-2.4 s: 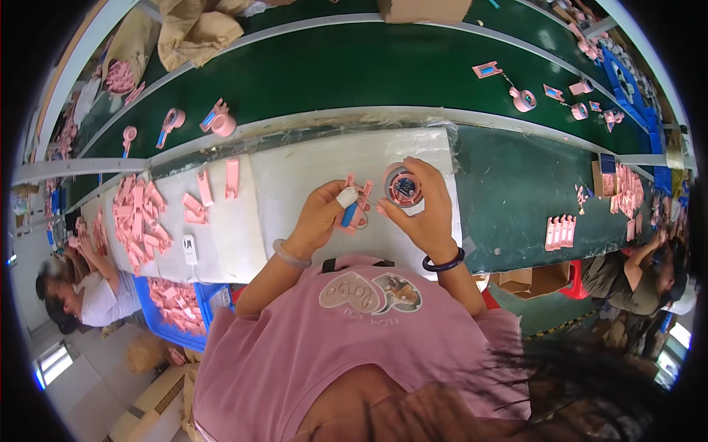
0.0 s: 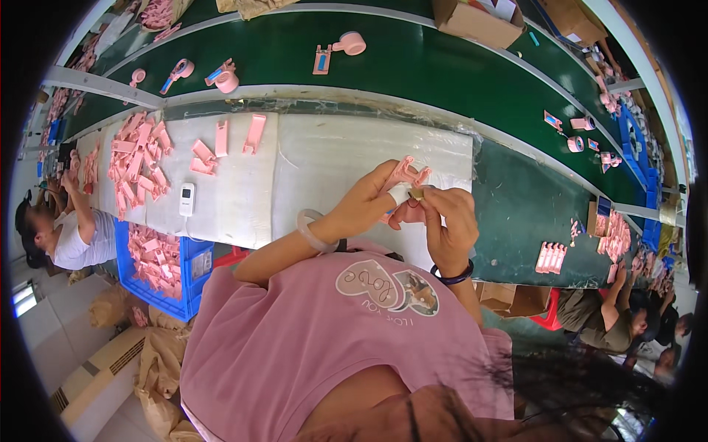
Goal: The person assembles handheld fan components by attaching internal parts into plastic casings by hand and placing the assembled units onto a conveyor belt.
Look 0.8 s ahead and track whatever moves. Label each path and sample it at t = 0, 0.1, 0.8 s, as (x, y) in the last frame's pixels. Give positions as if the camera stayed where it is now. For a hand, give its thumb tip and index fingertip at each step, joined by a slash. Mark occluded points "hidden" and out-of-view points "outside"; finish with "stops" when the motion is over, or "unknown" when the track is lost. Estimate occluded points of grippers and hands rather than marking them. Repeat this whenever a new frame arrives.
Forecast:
pink fan handle casing with blue battery: (405, 180) (406, 182) (418, 188)
left hand: (393, 200)/(416, 178) (394, 203)/(417, 178) (398, 214)/(426, 185)

